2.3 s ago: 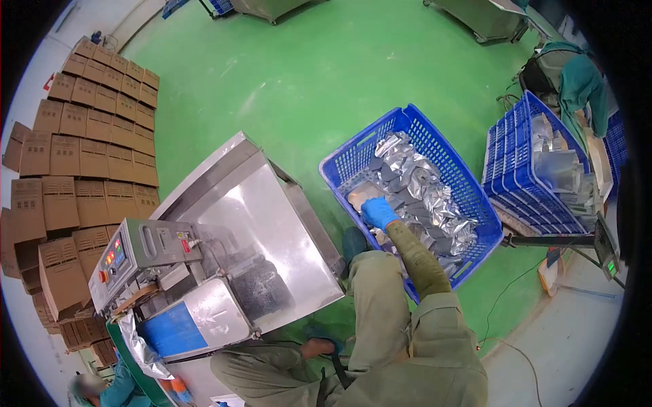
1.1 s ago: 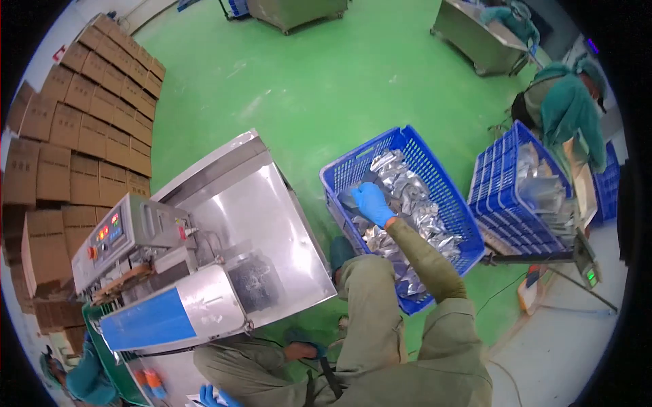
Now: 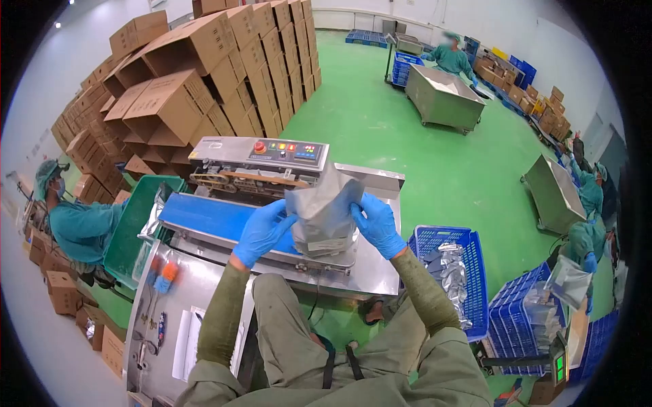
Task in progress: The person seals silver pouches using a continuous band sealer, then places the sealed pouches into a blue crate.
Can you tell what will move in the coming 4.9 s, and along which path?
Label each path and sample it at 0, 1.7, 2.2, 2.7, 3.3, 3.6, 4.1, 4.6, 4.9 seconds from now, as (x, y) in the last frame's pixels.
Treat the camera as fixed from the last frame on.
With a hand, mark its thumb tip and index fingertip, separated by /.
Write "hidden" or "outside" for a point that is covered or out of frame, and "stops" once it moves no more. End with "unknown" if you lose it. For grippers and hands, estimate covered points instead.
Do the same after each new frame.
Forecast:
silver foil pouch: (324, 216) (156, 208) stops
silver foil pouch: hidden hidden (424, 273) (446, 214) (326, 206) (325, 224) (338, 226) (315, 235) (283, 230)
left hand: (295, 220)/(296, 206) (203, 251)/(208, 249) (226, 320)/(221, 317) (409, 267)/(397, 237) (312, 235)/(306, 216) (275, 215)/(277, 207) (307, 199)/(307, 203) (293, 199)/(291, 206) (254, 197)/(256, 199)
right hand: (354, 208)/(357, 205) (423, 233)/(422, 238) (430, 270)/(430, 274) (463, 195)/(460, 209) (365, 204)/(368, 195) (370, 213)/(370, 207) (379, 202)/(375, 211) (351, 200)/(353, 212) (327, 201)/(329, 203)

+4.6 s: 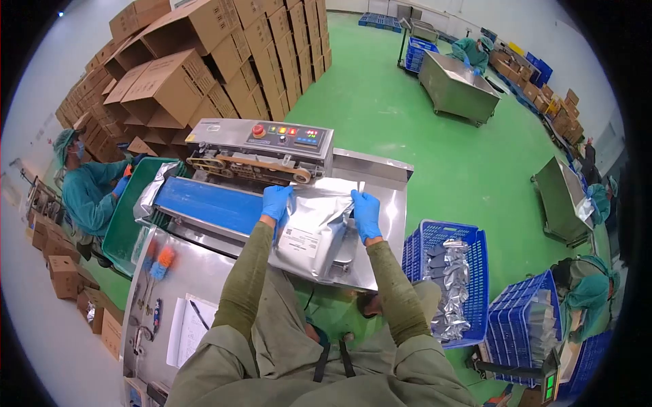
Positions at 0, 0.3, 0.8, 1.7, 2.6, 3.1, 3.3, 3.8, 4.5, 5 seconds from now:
silver foil pouch: (314, 227) (280, 220) (154, 196) stops
silver foil pouch: hidden hidden hidden (433, 209) (317, 197) (319, 211) (323, 218) (321, 211) (323, 205) (338, 235)
left hand: (292, 188)/(289, 194) (252, 184)/(254, 186) unknown
right hand: (354, 192)/(355, 205) (328, 191)/(331, 193) unknown

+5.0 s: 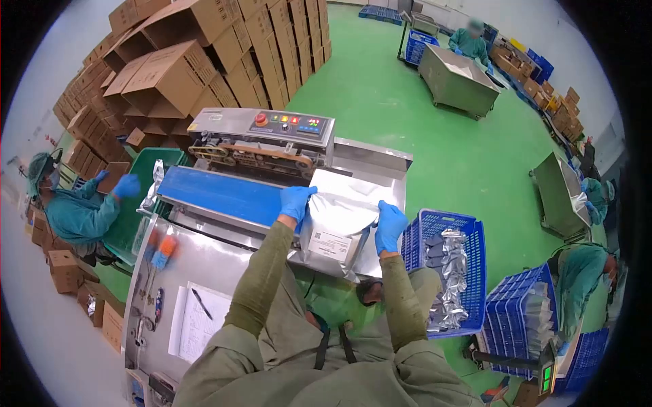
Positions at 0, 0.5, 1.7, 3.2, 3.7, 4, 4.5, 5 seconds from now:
silver foil pouch: (339, 221) (318, 216) hidden (153, 195) (153, 195) (153, 195) hidden hidden
silver foil pouch: hidden hidden (442, 270) (328, 206) (338, 212) (329, 214) (247, 200) (182, 185)
left hand: (315, 187)/(312, 192) (294, 177)/(291, 180) (363, 269)/(362, 252) (284, 192)/(289, 176) (304, 180)/(302, 188) (304, 180)/(301, 185) (253, 174)/(258, 174) (219, 253)/(213, 246)
right hand: (384, 200)/(383, 209) (359, 187)/(357, 193) (457, 254)/(458, 260) (378, 207)/(382, 207) (379, 190)/(376, 199) (368, 184)/(366, 195) (344, 184)/(343, 185) (413, 299)/(412, 307)

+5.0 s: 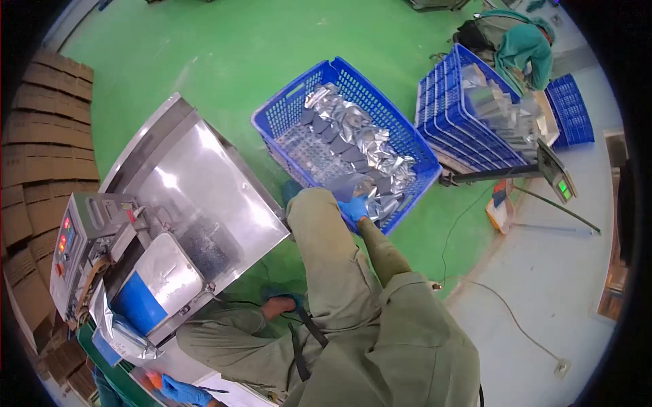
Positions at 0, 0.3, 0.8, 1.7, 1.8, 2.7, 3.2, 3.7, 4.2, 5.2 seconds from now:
silver foil pouch: (349, 189) (355, 186) (144, 326) (119, 315) (138, 318) (153, 290) (133, 309) (115, 330) stops
silver foil pouch: hidden hidden hidden hidden hidden hidden hidden (356, 199) (380, 209) (106, 336)
left hand: (164, 379)/(158, 376) (171, 367)/(164, 364) (199, 283)/(133, 264) (111, 335)/(103, 332) (113, 335)/(108, 337) (118, 280)/(124, 284) (107, 305)/(109, 303) (174, 375)/(180, 376) (176, 357)/(160, 356) (109, 360)/(99, 344)
right hand: (338, 201)/(347, 206) (339, 173)/(349, 177) (116, 397)/(138, 375) (142, 280)/(114, 261) (161, 265)/(124, 255) (131, 241)/(139, 249) (126, 254)/(131, 251) (351, 213)/(360, 212) (371, 201)/(383, 208) (108, 316)/(106, 305)

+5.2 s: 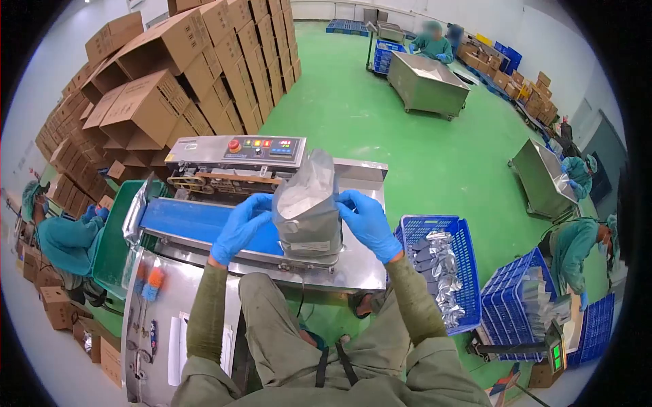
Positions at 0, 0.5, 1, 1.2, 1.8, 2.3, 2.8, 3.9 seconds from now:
silver foil pouch: (308, 209) (312, 232) (311, 235) (300, 234) (243, 229) (142, 216) stops
silver foil pouch: hidden hidden hidden hidden hidden (430, 313) (454, 304) (321, 209)
left hand: (276, 217)/(277, 205) (269, 213)/(268, 205) (286, 207)/(285, 210) (276, 202)/(275, 207) (222, 210)/(223, 210) (215, 291)/(212, 290) (256, 291)/(251, 287) (292, 215)/(291, 202)
right hand: (341, 206)/(341, 202) (353, 216)/(358, 201) (345, 208)/(343, 217) (335, 203)/(332, 214) (370, 217)/(369, 220) (412, 329)/(414, 330) (441, 312)/(440, 312) (352, 204)/(356, 199)

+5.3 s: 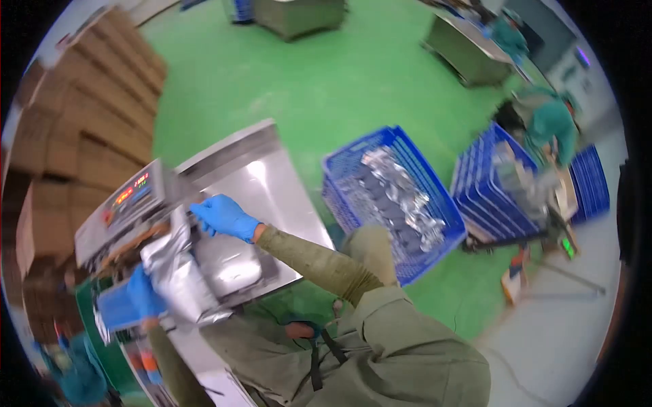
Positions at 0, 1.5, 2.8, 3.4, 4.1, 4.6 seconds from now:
silver foil pouch: (181, 273) (102, 313) (102, 313) (102, 313) hidden hidden
silver foil pouch: hidden (326, 143) (195, 301) (206, 267) (145, 295) (145, 295)
left hand: (143, 273)/(146, 272) (256, 287)/(235, 275) (156, 293)/(160, 294) (170, 243)/(175, 246) unknown
right hand: (205, 206)/(213, 213) (333, 100)/(349, 102) (233, 252)/(232, 244) (216, 214)/(225, 224) unknown

